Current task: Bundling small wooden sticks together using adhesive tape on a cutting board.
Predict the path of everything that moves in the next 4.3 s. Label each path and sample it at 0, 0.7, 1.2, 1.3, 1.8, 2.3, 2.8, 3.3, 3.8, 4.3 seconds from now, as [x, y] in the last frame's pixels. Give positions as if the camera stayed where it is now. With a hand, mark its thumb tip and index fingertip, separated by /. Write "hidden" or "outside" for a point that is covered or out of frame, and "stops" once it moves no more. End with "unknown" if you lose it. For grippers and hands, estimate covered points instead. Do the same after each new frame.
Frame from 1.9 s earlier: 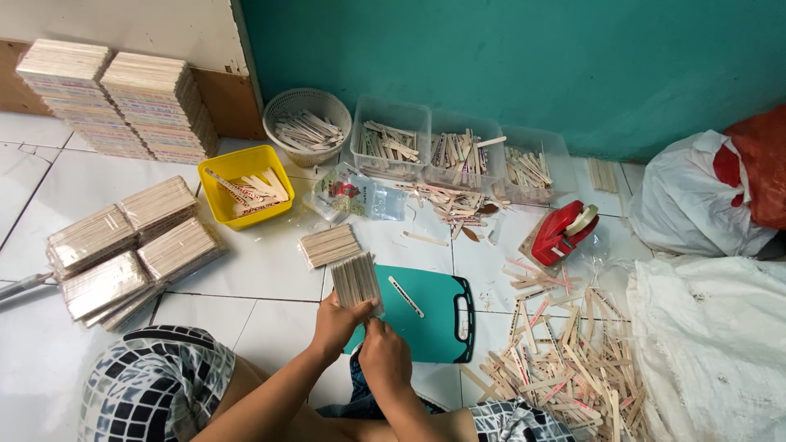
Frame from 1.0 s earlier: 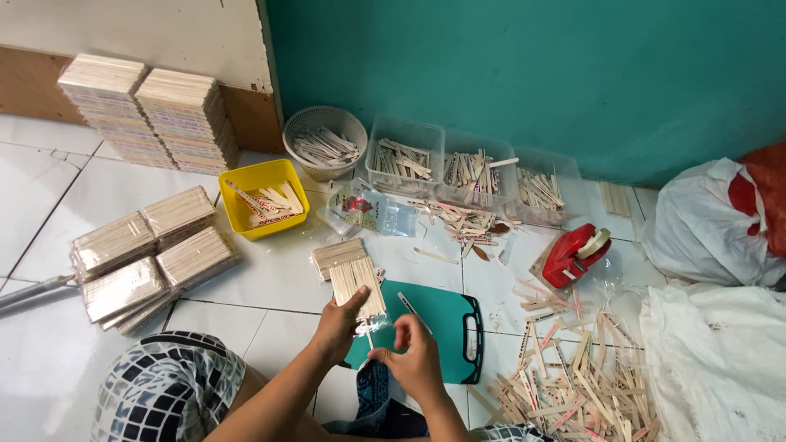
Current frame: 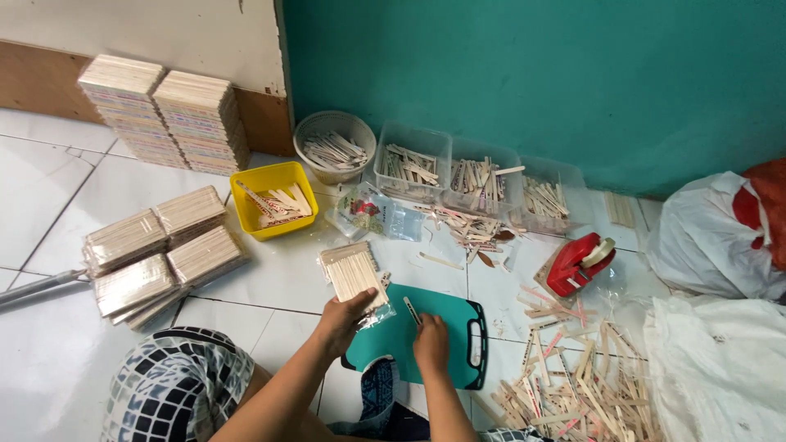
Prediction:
clear plastic packet of wooden sticks: [357, 284] [345, 282] [350, 278] [359, 281] [363, 283] [371, 287] [373, 293] [359, 296] [377, 315] [378, 316]
wooden stick with dark print: [413, 312] [372, 325] [372, 326] [374, 328] [379, 331] [385, 322] [387, 330] [372, 339] [371, 358] hidden
left hand: [370, 295]/[367, 294] [365, 293]/[361, 293] [369, 298]/[365, 294] [374, 306]/[370, 298] [381, 304]/[376, 301] [390, 304]/[384, 302] [390, 310]/[386, 309] [363, 292]/[364, 292] [384, 314]/[388, 315] [382, 316]/[388, 320]
right hand: [422, 329]/[420, 316] [376, 339]/[375, 337] [378, 344]/[377, 339] [381, 342]/[380, 345] [382, 351]/[383, 341] [385, 334]/[387, 329] [392, 340]/[392, 341] [368, 356]/[395, 315] [360, 385]/[380, 317] [368, 356]/[382, 324]

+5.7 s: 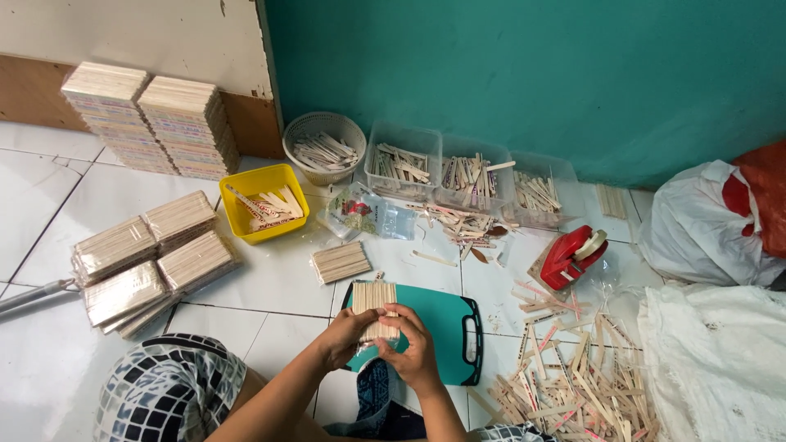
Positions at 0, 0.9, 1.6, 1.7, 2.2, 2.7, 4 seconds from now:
clear plastic packet of wooden sticks: [375, 312] [383, 313] [390, 311] [392, 307] [393, 307] [383, 318] [362, 306]
left hand: [377, 311]/[382, 314] [383, 333]/[385, 317] [383, 327]/[378, 305] [385, 324]/[381, 312] [385, 326]/[381, 317] [386, 315]/[382, 309] [369, 299]/[366, 302]
right hand: [371, 339]/[377, 322] [398, 334]/[396, 317] [399, 333]/[397, 324] [400, 330]/[398, 322] [397, 329]/[400, 327] [396, 332]/[392, 328] [503, 329]/[508, 323]

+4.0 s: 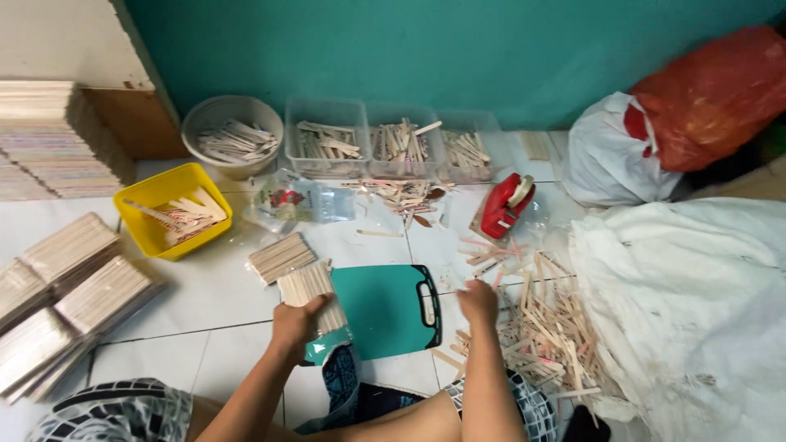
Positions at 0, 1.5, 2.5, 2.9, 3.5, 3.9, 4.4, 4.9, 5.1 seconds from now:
clear plastic packet of wooden sticks: [312, 300] [298, 288] [315, 287] [316, 284] [319, 286] [322, 286] [352, 335] [367, 357] [374, 358]
plain wooden stick: [452, 292] [324, 323] [330, 323] [333, 322] [339, 322] [346, 315] [389, 357] [404, 363] [410, 363]
left hand: [318, 291]/[316, 295] [307, 283]/[301, 286] [331, 293]/[322, 292] [335, 290]/[327, 292] [337, 290]/[334, 298] [337, 291]/[328, 293] [342, 356]/[338, 316] [371, 372]/[350, 333] [378, 375]/[358, 334]
right hand: [458, 292]/[462, 285] [329, 335]/[334, 324] [338, 338]/[340, 332] [340, 336]/[342, 332] [343, 335]/[348, 324] [350, 328]/[350, 320] [412, 369]/[405, 363] [423, 372]/[415, 368] [425, 376]/[415, 369]

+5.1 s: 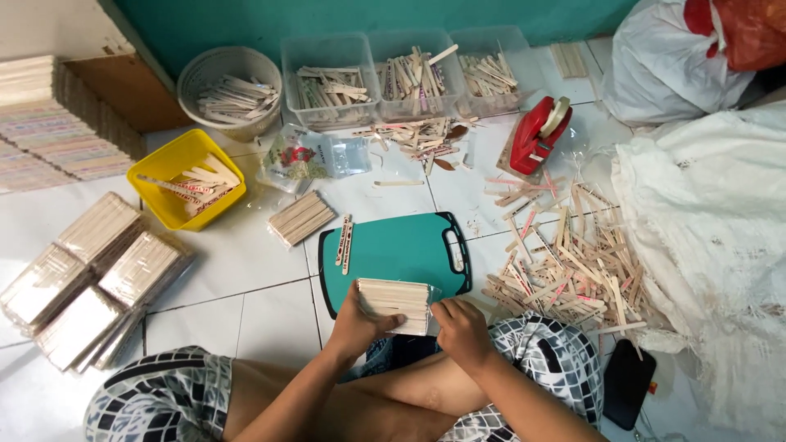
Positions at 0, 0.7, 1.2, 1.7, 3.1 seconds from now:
clear plastic packet of wooden sticks: [394, 306] [389, 274] [395, 278] [397, 277] [393, 256]
plain wooden stick: [431, 307] [443, 261] [449, 265] [453, 265] hidden
left hand: [399, 322]/[376, 284] [396, 290]/[374, 268] [399, 288]/[380, 272] [403, 288]/[385, 271] [403, 258]/[398, 244]
right hand: [447, 318]/[436, 312] [443, 279]/[445, 258] [413, 284]/[412, 280] [421, 278]/[418, 280] [396, 249]/[399, 253]

